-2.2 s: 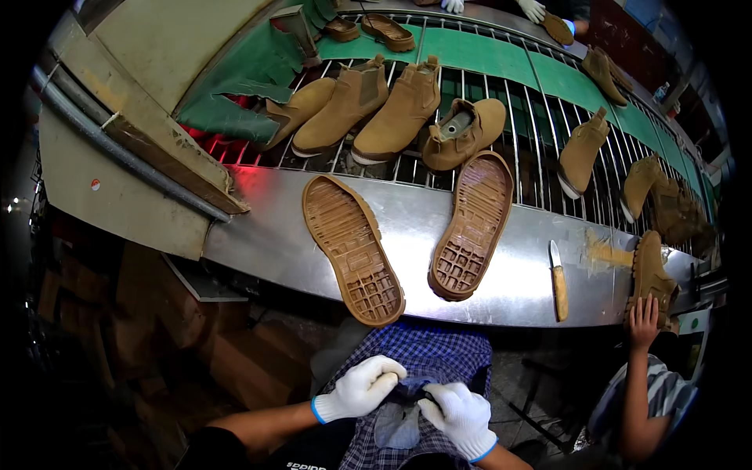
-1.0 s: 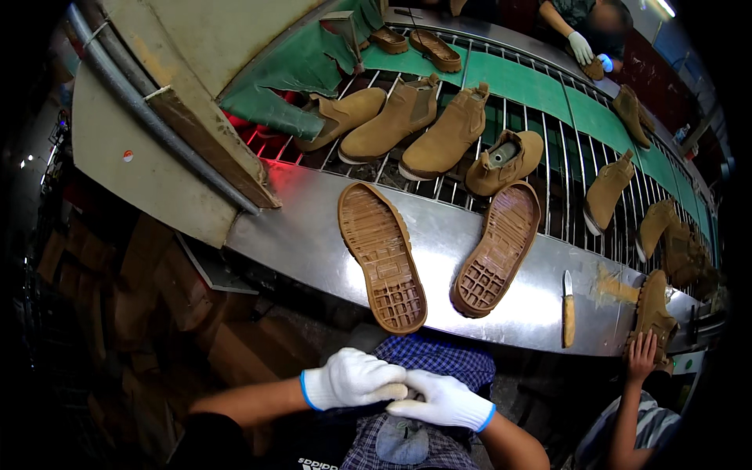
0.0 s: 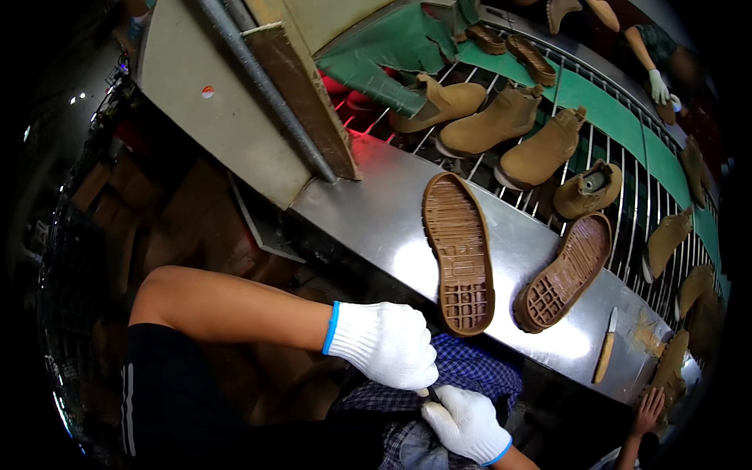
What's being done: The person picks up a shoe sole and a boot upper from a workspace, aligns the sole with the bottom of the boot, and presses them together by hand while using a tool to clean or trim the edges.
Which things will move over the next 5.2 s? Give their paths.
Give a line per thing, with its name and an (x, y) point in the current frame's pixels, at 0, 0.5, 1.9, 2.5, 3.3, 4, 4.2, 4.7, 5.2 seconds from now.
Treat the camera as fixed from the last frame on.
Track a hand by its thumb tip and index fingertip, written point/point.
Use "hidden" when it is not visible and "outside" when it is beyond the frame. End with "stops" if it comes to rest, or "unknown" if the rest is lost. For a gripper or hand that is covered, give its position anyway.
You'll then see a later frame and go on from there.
left hand: (419, 394)/(402, 362) (409, 404)/(392, 372) (459, 350)/(459, 371) (452, 362)/(444, 375) (387, 376)/(397, 377) (461, 426)/(452, 423) (490, 392)/(470, 419) (490, 357)/(461, 378) (452, 359)/(425, 378)
right hand: (431, 406)/(435, 402) (433, 427)/(446, 411) (473, 429)/(476, 420) (486, 458)/(486, 444) outside (467, 464)/(481, 443) (518, 450)/(506, 434) outside (537, 457)/(519, 467)

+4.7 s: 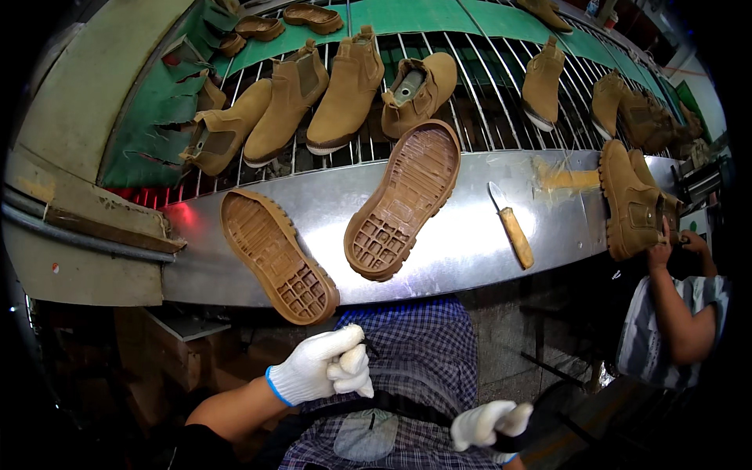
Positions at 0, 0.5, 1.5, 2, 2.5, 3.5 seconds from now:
glossy brown rubber sole: (404, 200) (404, 200) (401, 201) (395, 203) (360, 206) (364, 202)
tan rubber sole: (277, 256) (277, 256) (280, 249) (302, 242) (198, 262) (191, 249)
tan suede boot upper: (542, 85) (542, 85) (542, 85) (542, 85) (542, 85) (550, 54)
left hand: (354, 327)/(331, 364) (323, 348)/(301, 380) (246, 247)/(213, 230) (261, 190)/(255, 166) (202, 195)/(195, 175) (333, 254)/(299, 229)
right hand: (538, 392)/(491, 432) (533, 362)/(517, 387) (426, 192)/(453, 157) (398, 216)/(426, 180) (548, 127)/(556, 114) (554, 48)/(555, 36)

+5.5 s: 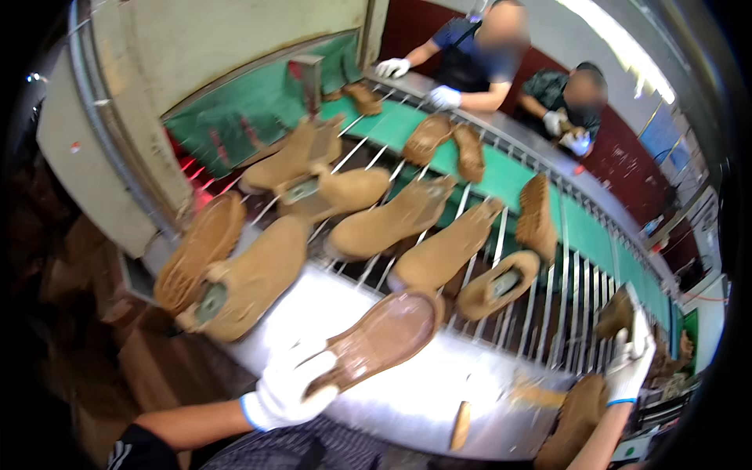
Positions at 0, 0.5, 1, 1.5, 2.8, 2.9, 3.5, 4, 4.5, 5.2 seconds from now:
glossy brown rubber sole: (374, 341) (353, 357) (353, 357) (353, 357) (299, 443) (303, 451) (291, 448) (304, 440) (311, 441) (318, 451)
tan suede boot upper: (617, 314) (603, 363) outside outside outside outside outside (320, 469) outside outside

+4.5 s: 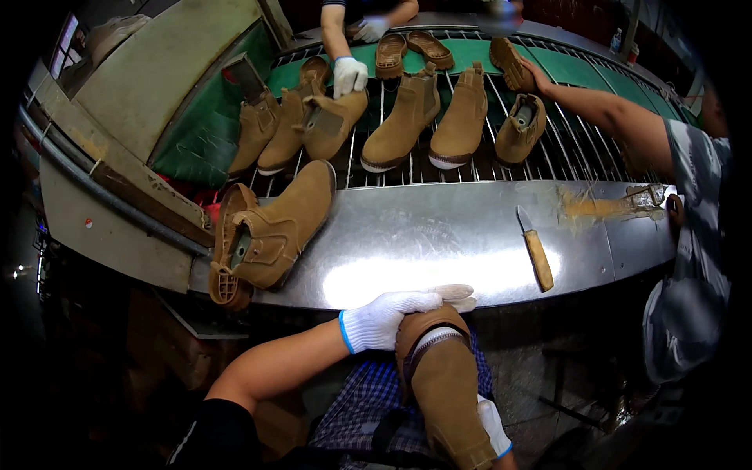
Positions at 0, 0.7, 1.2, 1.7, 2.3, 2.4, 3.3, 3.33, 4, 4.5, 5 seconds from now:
glossy brown rubber sole: (421, 343) (432, 350) (445, 356) (397, 290) (374, 312) (380, 311) (414, 312) (414, 312) (392, 315) (442, 165) (445, 201)
tan suede boot upper: (447, 396) (451, 401) (461, 402) (398, 332) (376, 354) (381, 354) (408, 355) (411, 355) (395, 370) (367, 215) (344, 256)
left hand: (438, 297)/(468, 292) (456, 314)/(485, 312) (475, 310)/(500, 315) (384, 232)/(421, 246) (362, 253)/(396, 271) (373, 252)/(400, 271) (423, 251)/(443, 270) (427, 251)/(447, 269) (306, 358)/(368, 337) (342, 237)/(327, 200) (309, 306)/(284, 241)
right hand: (468, 402)/(455, 392) (469, 400)/(449, 394) (480, 407)/(459, 407) (417, 367)/(419, 359) (396, 341)/(416, 276) (401, 337)/(411, 273) (433, 300)/(437, 259) (431, 297)/(435, 256) (590, 290)/(586, 236) (411, 242)/(412, 176) (509, 180)/(446, 149)

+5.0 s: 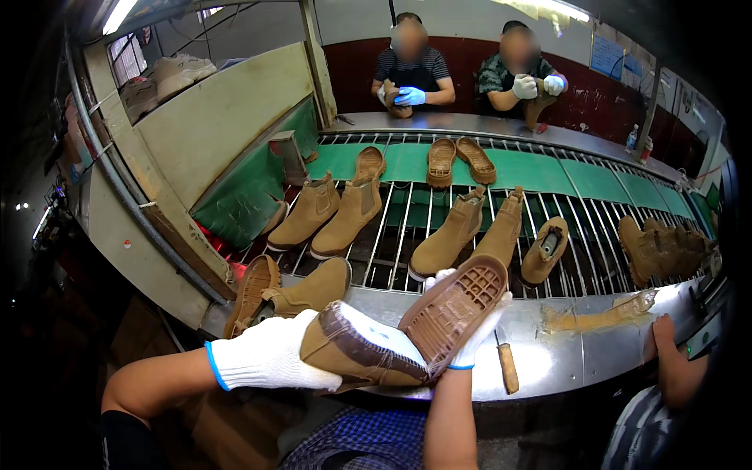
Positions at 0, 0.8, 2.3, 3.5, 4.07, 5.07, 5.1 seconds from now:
glossy brown rubber sole: (455, 314) (481, 346) (461, 424) (434, 431) (421, 439) (433, 430) (431, 430)
tan suede boot upper: (367, 349) (421, 363) (421, 435) (394, 432) (384, 438) (395, 441) (393, 441)
left hand: (339, 386)/(322, 329) (393, 390)/(399, 335) outside/(428, 464) outside (356, 453)/(359, 424) (432, 427)/(389, 413) (431, 425)/(390, 412)
right hand: (511, 301)/(464, 270) (533, 354)/(516, 297) outside/(494, 424) outside (429, 438)/(426, 448) (437, 413)/(456, 438) (439, 410)/(454, 441)

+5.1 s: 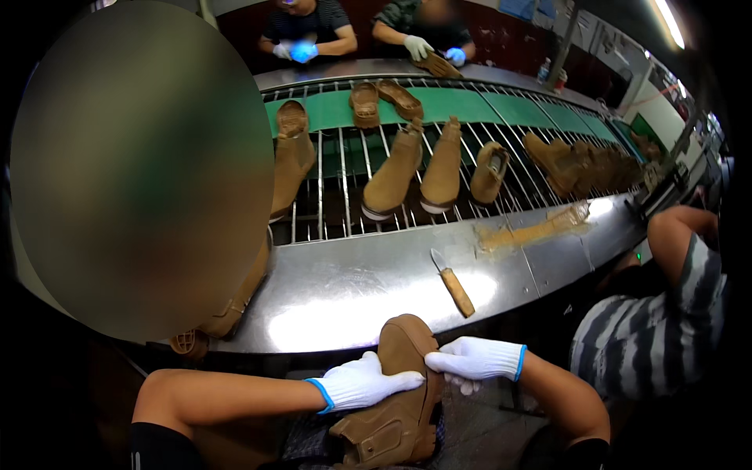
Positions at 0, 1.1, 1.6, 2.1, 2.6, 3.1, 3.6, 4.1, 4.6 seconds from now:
glossy brown rubber sole: (428, 378) (424, 385) (415, 391) (420, 246) (345, 267) (347, 268) (337, 290) (348, 284) (362, 275)
tan suede boot upper: (395, 402) (392, 401) (380, 402) (380, 255) (320, 282) (342, 297) (336, 321) (339, 318) (346, 314)
wooden-handled knife: (452, 284) (452, 284) (452, 284) (452, 284) (452, 284) (453, 276) (432, 299) (401, 290) (407, 306)
left hand: (428, 374)/(377, 372) (415, 398)/(365, 375) (396, 392)/(391, 377) (353, 303)/(337, 226) (308, 290)/(280, 263) (308, 308)/(285, 287) (329, 333)/(283, 278) (333, 328)/(309, 281) (341, 308)/(336, 272)
right hand: (428, 355)/(454, 381) (410, 405)/(445, 396) (407, 402)/(413, 397) (398, 287)/(435, 220) (365, 338)/(395, 278) (424, 291)/(437, 256) (413, 322)/(422, 309) (381, 310)/(407, 299) (395, 323)/(415, 307)

